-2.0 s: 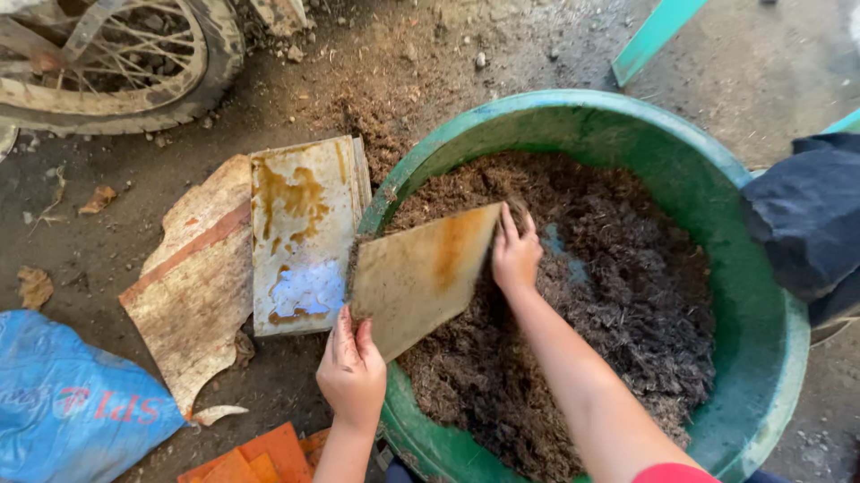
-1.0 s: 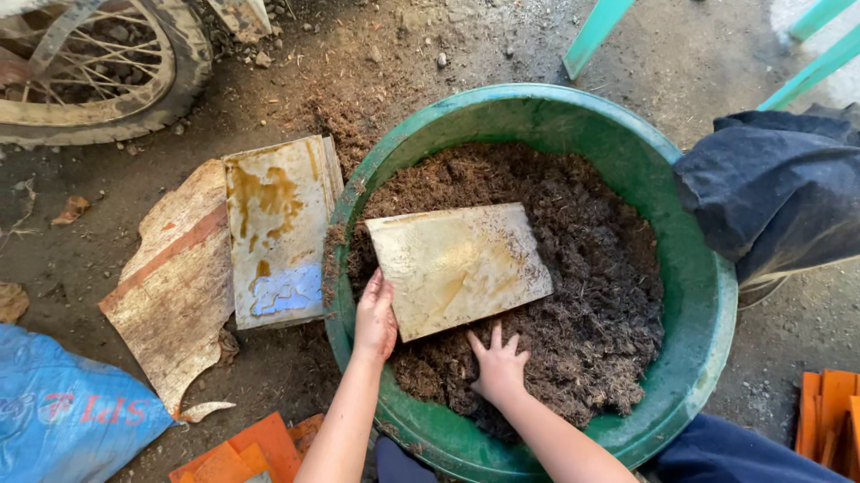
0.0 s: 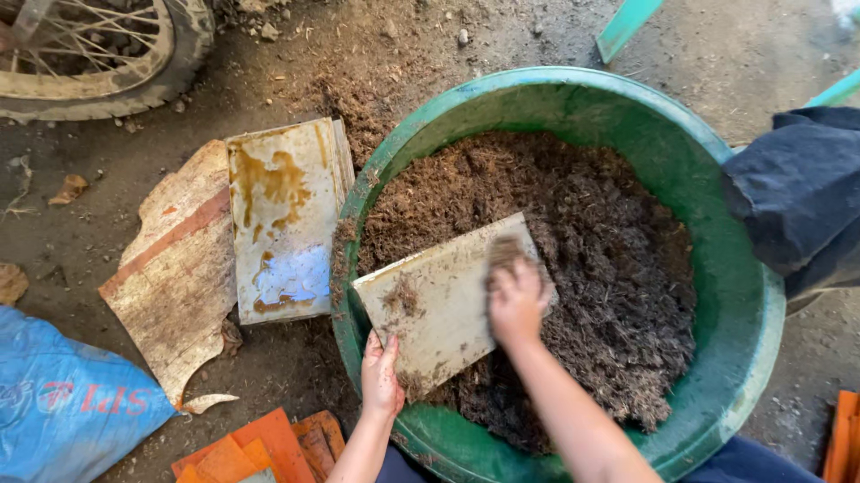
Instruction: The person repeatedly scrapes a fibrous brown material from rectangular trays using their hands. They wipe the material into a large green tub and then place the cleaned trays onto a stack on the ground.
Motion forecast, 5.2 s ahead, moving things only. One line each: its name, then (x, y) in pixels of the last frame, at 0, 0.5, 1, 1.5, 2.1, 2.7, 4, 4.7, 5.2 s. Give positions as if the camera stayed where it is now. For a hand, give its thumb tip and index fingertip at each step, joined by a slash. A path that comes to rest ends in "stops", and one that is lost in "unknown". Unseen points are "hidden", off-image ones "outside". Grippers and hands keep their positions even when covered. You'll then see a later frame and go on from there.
rectangular metal tray: (450, 302) (452, 297) (449, 308) (457, 304) (454, 305) (450, 299) (447, 305) (445, 308) (430, 311)
handful of brown fiber: (508, 260) (433, 338) (535, 225) (391, 285) (417, 233) (475, 291) hidden (570, 275) (513, 265)
left hand: (391, 336)/(375, 324) (394, 337)/(378, 325) (397, 339)/(380, 327) (392, 335)/(379, 319) (392, 332)/(374, 324) (367, 334)/(371, 321) (395, 340)/(382, 321) (380, 342)/(348, 316) (381, 349)/(349, 321)
right hand: (498, 284)/(493, 274) (427, 347)/(433, 313) (524, 221)/(530, 213) (381, 284)/(390, 274) (395, 233)/(403, 227) (454, 290)/(460, 281) (542, 259)/(554, 231) (556, 290)/(576, 258) (487, 259)/(486, 239)

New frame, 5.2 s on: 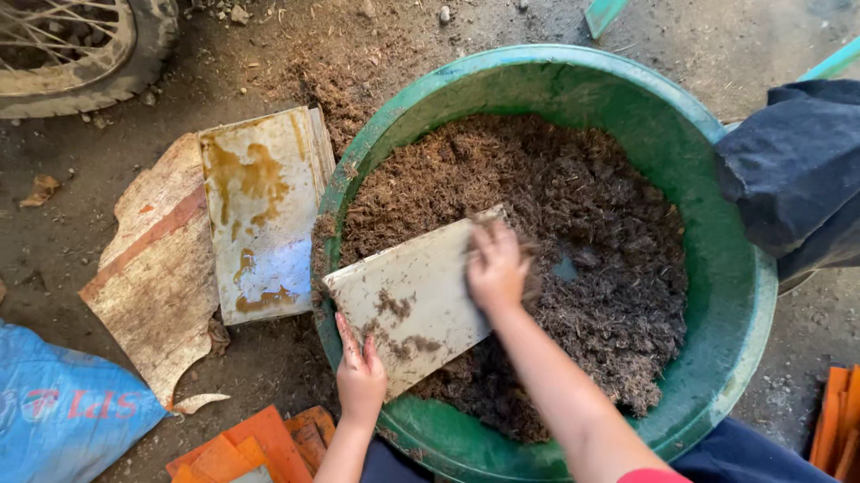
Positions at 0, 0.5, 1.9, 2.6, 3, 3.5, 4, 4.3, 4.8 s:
rectangular metal tray: (419, 302) (427, 286) (436, 290) (435, 291) (434, 283) (432, 184) (334, 236) (341, 191) (195, 272)
handful of brown fiber: (503, 252) (389, 294) (368, 302) hidden hidden hidden hidden hidden hidden
left hand: (371, 342)/(337, 315) (369, 338)/(337, 311) (364, 344)/(348, 309) (377, 330)/(348, 303) (380, 322)/(345, 295) (377, 162)/(364, 136) (224, 275)/(244, 235) (177, 220)/(201, 182) (1, 397)/outside
right hand: (476, 247)/(474, 226) (378, 319)/(366, 290) (354, 316)/(344, 283) (386, 318)/(384, 278) (536, 261)/(533, 232) (540, 304)/(507, 264) (567, 289)/(549, 243) (571, 280)/(556, 235) (564, 257)/(550, 212)

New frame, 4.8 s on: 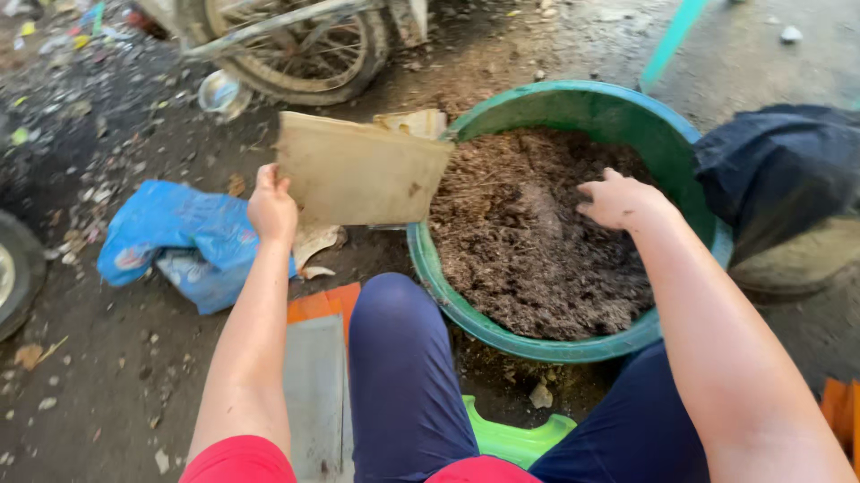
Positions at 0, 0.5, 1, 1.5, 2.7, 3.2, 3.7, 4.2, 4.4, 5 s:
rectangular metal tray: (360, 172) (259, 374) (287, 382) (327, 300) stops
rectangular metal tray: (410, 125) (410, 125) (410, 125) (402, 176) (347, 191) (389, 188) (424, 229) (491, 257) (492, 262) (483, 264)
handful of brown fiber: hidden hidden hidden hidden hidden hidden (492, 295) (525, 320) (526, 281) (521, 235)
left hand: (281, 177)/(274, 162) (245, 435)/(243, 439) (336, 300)/(314, 298) (361, 220)/(357, 221) (272, 206)/(260, 200) (306, 190)/(295, 192) (359, 208)/(351, 200) (432, 236)/(426, 230) (439, 245)/(430, 236) (432, 255)/(419, 234)
right hand: (578, 210)/(578, 186) (586, 219)/(586, 198) (604, 257)/(601, 239) (518, 343)/(529, 295) (510, 341)/(522, 293) (515, 220)/(555, 200) (488, 304)/(506, 273) (547, 339)/(541, 313) (528, 297)/(530, 269) (512, 248)/(521, 241)

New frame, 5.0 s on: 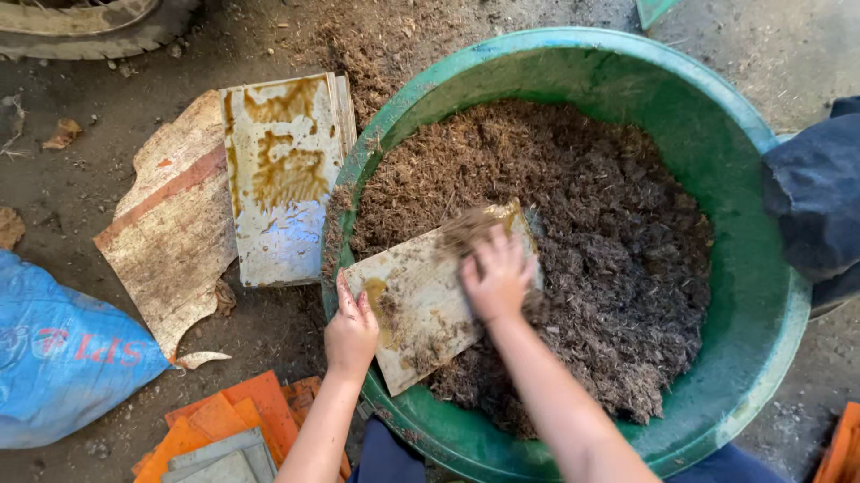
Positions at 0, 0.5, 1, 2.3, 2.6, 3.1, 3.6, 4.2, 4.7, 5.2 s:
rectangular metal tray: (437, 295) (432, 299) (446, 290) (431, 291) (437, 293) (448, 292) (446, 296) (456, 297) stops
handful of brown fiber: (477, 236) (420, 246) (587, 227) (516, 259) (550, 241) (450, 299) (526, 234) (393, 268) (382, 239) (439, 268)
left hand: (363, 296)/(336, 269) (358, 298)/(336, 273) (371, 294)/(347, 266) (362, 295)/(340, 267) (365, 295)/(342, 267) (376, 288)/(354, 259) (379, 288)/(359, 264) (383, 321)/(374, 293) (383, 322)/(372, 296) (379, 314)/(373, 295)
right hand: (469, 259)/(478, 243) (414, 247)/(416, 238) (563, 236)/(584, 219) (475, 261)/(487, 239) (529, 254)/(539, 229) (432, 328)/(442, 289) (506, 248)/(532, 224) (395, 289)/(392, 255) (380, 266)/(372, 236) (436, 287)/(429, 263)

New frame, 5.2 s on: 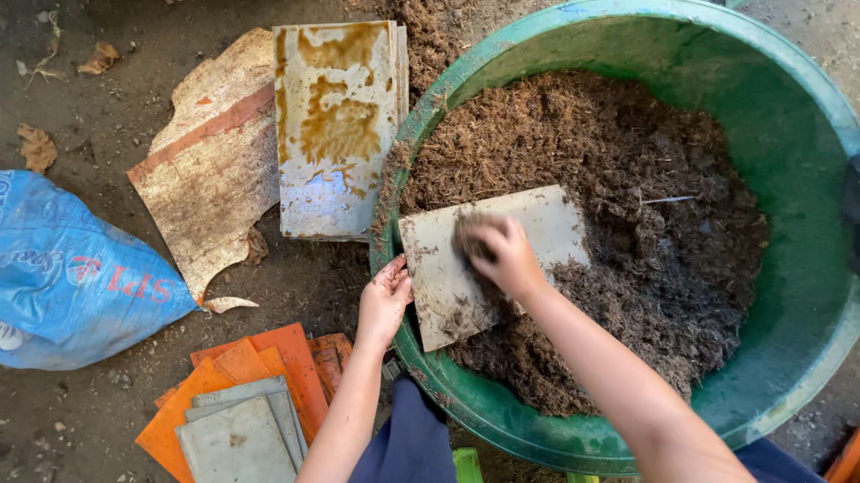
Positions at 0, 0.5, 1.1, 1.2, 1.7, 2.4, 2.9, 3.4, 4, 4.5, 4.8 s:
rectangular metal tray: (492, 266) (503, 258) (501, 263) (499, 263) (493, 263) (490, 263) (465, 241) (482, 227) (575, 187) (442, 237) (460, 239)
handful of brown fiber: (478, 239) (522, 299) (514, 328) (499, 327) (599, 256) hidden hidden hidden hidden hidden hidden
left hand: (408, 279)/(402, 259) (414, 279)/(408, 262) (417, 270)/(408, 270) (417, 269)/(408, 271) (416, 273)/(408, 276) (408, 262)/(394, 240) (564, 228)/(568, 220) (577, 227)/(586, 203) (524, 173)/(548, 165) (346, 247)/(332, 224) (370, 251)/(372, 240)
right hand: (472, 258)/(469, 232) (512, 319)/(508, 299) (488, 345)/(489, 318) (484, 346)/(484, 320) (579, 252)/(583, 241) (591, 216)/(587, 189) (619, 344)/(613, 282) (606, 340)/(605, 276) (564, 340)/(522, 310) (590, 404)/(520, 360) (590, 357)/(542, 346)

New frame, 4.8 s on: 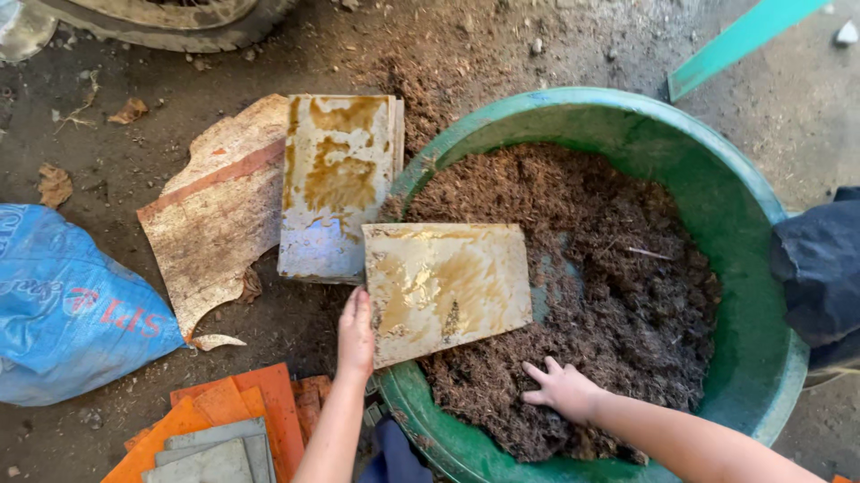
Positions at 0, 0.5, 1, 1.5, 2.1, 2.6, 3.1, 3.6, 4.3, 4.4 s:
rectangular metal tray: (446, 288) (455, 287) (441, 291) (429, 291) (432, 289) (449, 288) (460, 282) (454, 263) stops
handful of brown fiber: hidden (429, 314) (512, 258) (488, 211) (494, 213) (523, 297) (531, 302) (408, 216) (393, 219) (382, 232)
left hand: (361, 296)/(363, 286) (380, 298)/(377, 288) (374, 304)/(370, 292) (374, 306)/(368, 295) (373, 306)/(368, 294) (372, 301)/(370, 290) (383, 293)/(377, 279) stops
right hand: (570, 410)/(523, 398) (422, 342)/(428, 297) (498, 262)/(505, 251) (498, 221)/(513, 196) (484, 226)/(492, 199) (514, 302)/(527, 287) (514, 292)/(527, 287) (412, 220)/(414, 201) (399, 232)/(392, 220) (384, 249)/(372, 235)

